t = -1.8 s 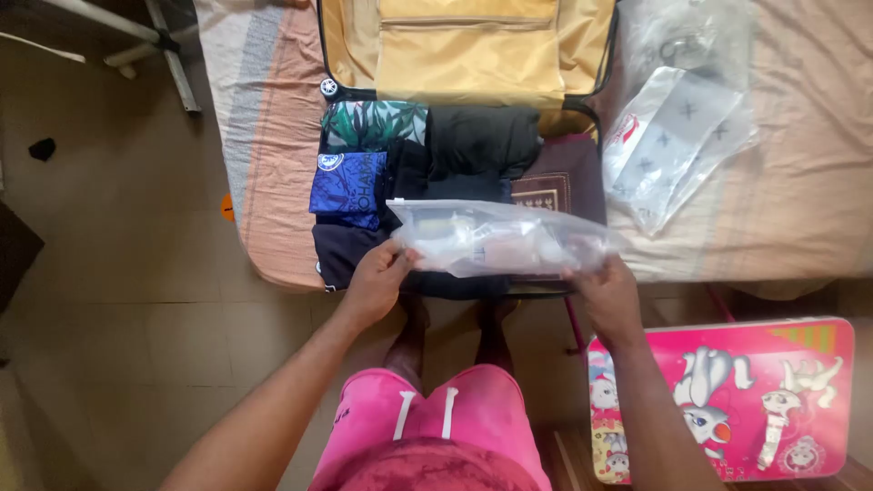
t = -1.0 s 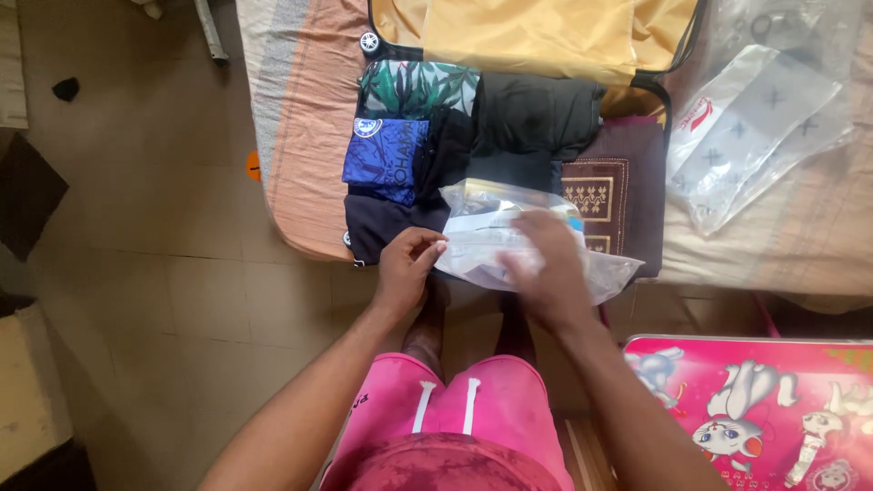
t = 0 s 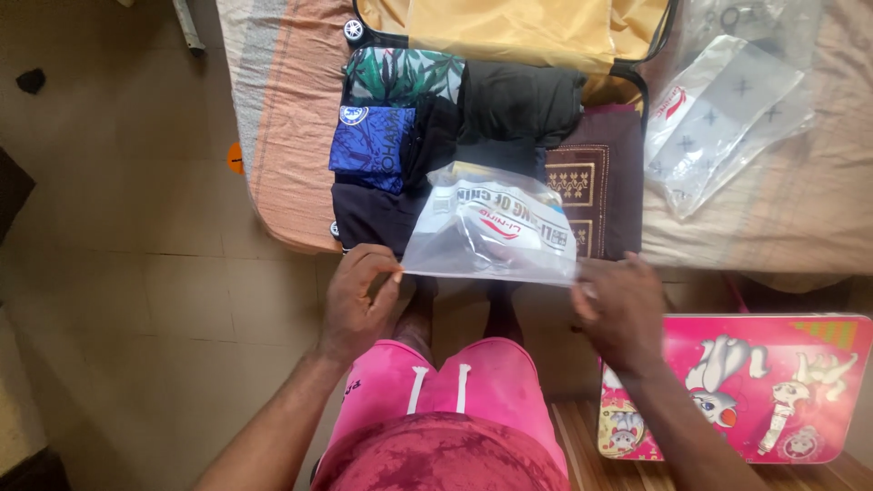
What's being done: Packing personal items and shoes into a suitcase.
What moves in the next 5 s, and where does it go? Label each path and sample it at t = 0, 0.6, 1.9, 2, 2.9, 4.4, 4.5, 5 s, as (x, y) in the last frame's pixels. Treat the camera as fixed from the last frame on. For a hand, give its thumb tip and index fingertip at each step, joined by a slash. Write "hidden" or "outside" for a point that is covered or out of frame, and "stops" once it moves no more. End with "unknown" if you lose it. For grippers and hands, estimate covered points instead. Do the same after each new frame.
clear zip bag of toiletries: (491, 225) (511, 242) (512, 197) (504, 208) (514, 206) (505, 213) (503, 211) (498, 218)
left hand: (396, 276)/(397, 269) (399, 293)/(410, 290) (454, 199)/(445, 207) (449, 210)/(443, 223) (547, 172)/(567, 130) (438, 182)/(432, 179) (439, 180)/(431, 179) (441, 225)/(450, 180)
right hand: (574, 287)/(580, 273) (634, 259)/(643, 210) (563, 215)/(556, 233) (557, 215)/(547, 223) (579, 173)/(582, 167) (584, 185)/(601, 163) (578, 204)/(567, 177) (542, 235)/(553, 192)

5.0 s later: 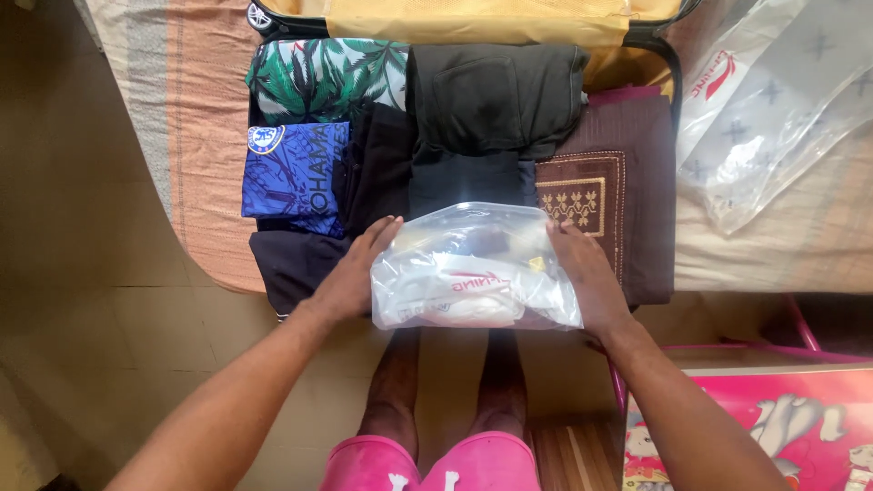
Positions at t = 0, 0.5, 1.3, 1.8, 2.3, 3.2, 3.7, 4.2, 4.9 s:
clear zip bag of toiletries: (473, 270) (478, 236) (538, 222) (598, 168) (614, 161) (614, 143) (615, 138) (606, 139) (606, 144)
clear Li-Ning plastic zip bag: (771, 95) (771, 95) (771, 95) (771, 95) (771, 95) (771, 95) (771, 95) (771, 95) (870, 103)
left hand: (398, 283)/(402, 224) (410, 243)/(399, 213) (477, 193)/(468, 188) (608, 74)/(582, 56) (643, 144)/(645, 91) (647, 96)/(618, 70) (631, 121)/(625, 69) (623, 163)/(618, 96) (586, 298)/(585, 264)
right hand: (536, 287)/(548, 228) (559, 223)/(541, 206) (544, 301)/(557, 262) (555, 231)/(564, 219) (597, 206)/(661, 176) (642, 167)/(684, 128) (629, 171)/(678, 129) (654, 173)/(654, 167) (692, 242)/(697, 235)

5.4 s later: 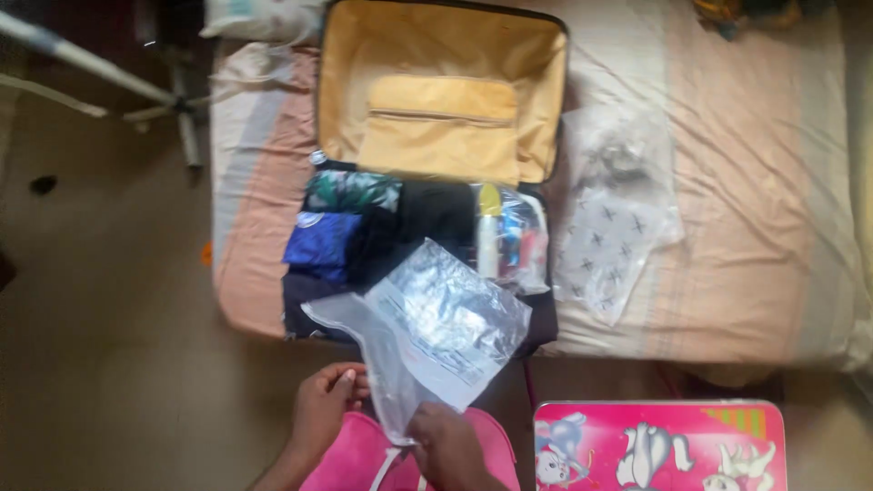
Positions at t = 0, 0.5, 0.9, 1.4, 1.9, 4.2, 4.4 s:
clear Li-Ning plastic zip bag: (430, 327) (313, 402) (138, 417) (1, 476) outside outside outside
left hand: (352, 372)/(365, 371) (293, 437)/(304, 433) outside outside outside outside outside
right hand: (413, 446)/(412, 438) outside outside outside outside outside outside

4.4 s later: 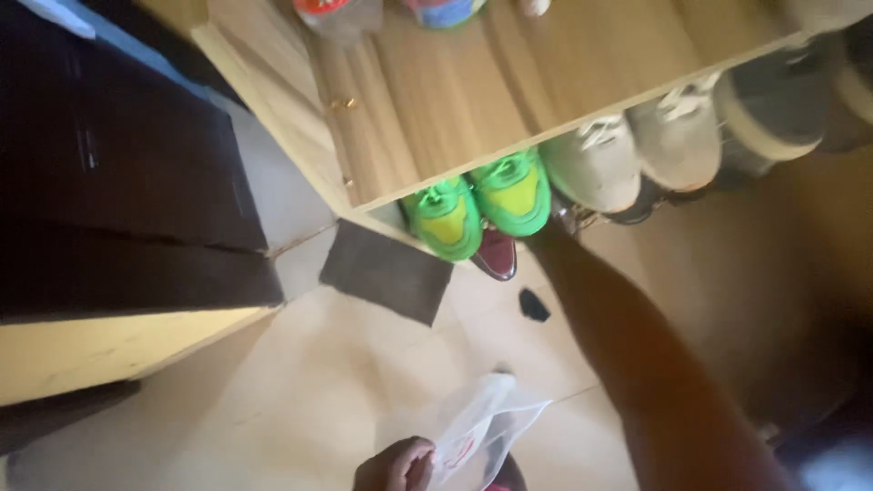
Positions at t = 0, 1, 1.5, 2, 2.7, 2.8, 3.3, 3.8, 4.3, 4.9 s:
clear Li-Ning plastic zip bag: (480, 430) (439, 486) outside outside outside outside outside outside outside hidden
pair of burgundy buckled loafers: (499, 254) outside outside outside outside outside outside outside outside outside
left hand: (429, 453)/(423, 443) (412, 483)/(411, 473) outside outside outside outside outside outside outside outside
right hand: (484, 233)/(494, 191) outside outside outside outside outside outside outside outside outside

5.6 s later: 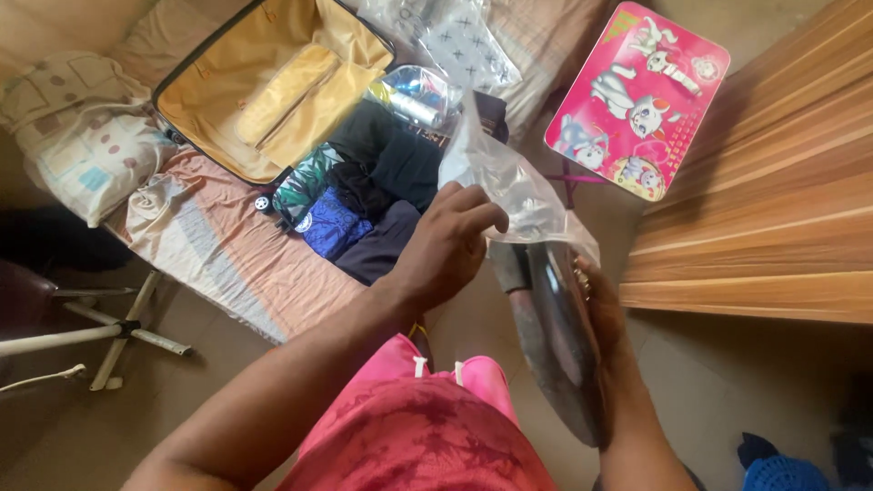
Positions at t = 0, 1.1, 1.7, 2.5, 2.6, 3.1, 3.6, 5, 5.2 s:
clear Li-Ning plastic zip bag: (507, 184) (372, 84) (393, 35) (396, 20) (390, 20) (407, 159) (404, 165) (356, 113) (366, 104)
pair of burgundy buckled loafers: (552, 321) (469, 226) (466, 154) (445, 132) (444, 136) (414, 170) (425, 189) (370, 102) (376, 97)
left hand: (475, 237)/(502, 229) (395, 143)/(397, 112) (449, 77)/(439, 51) (528, 96)/(534, 79) (520, 96)/(526, 74) (413, 158)/(386, 108) (388, 165)/(392, 154) (386, 166)/(357, 151) (379, 176)/(357, 166)
right hand: (579, 264)/(545, 259) (474, 184)/(460, 181) (430, 127)/(413, 129) (414, 165)/(400, 166) (414, 167)/(401, 169) (424, 210)/(411, 212) (393, 231)/(380, 233) (394, 151)/(385, 133) (390, 161)/(380, 144)

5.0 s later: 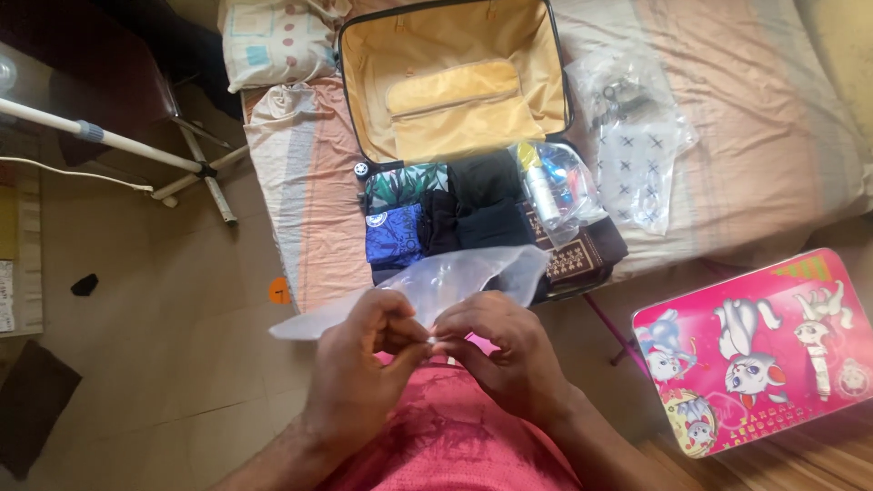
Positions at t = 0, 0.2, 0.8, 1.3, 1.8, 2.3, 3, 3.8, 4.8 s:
clear Li-Ning plastic zip bag: (436, 282) (452, 280) (432, 326) (425, 317) (427, 345) (444, 324) (437, 312) (419, 235) (417, 226)
pair of burgundy buckled loafers: (457, 282) (466, 281) (435, 317) (425, 311) (432, 336) (441, 308) (447, 299) (421, 226) (420, 220)
left hand: (424, 348)/(409, 317) (410, 354)/(397, 333) (301, 381)/(273, 375) (452, 414)/(457, 411) (388, 370)/(391, 365) (405, 316)/(414, 311) (395, 306)/(408, 302) (384, 230)/(394, 248) (423, 288)/(394, 243)
right hand: (438, 351)/(442, 334) (428, 354)/(429, 338) (563, 302)/(563, 291) (475, 311)/(453, 326) (446, 351)/(437, 330) (481, 414)/(470, 401) (484, 321)/(481, 312) (442, 240)/(448, 225) (428, 283)/(447, 240)

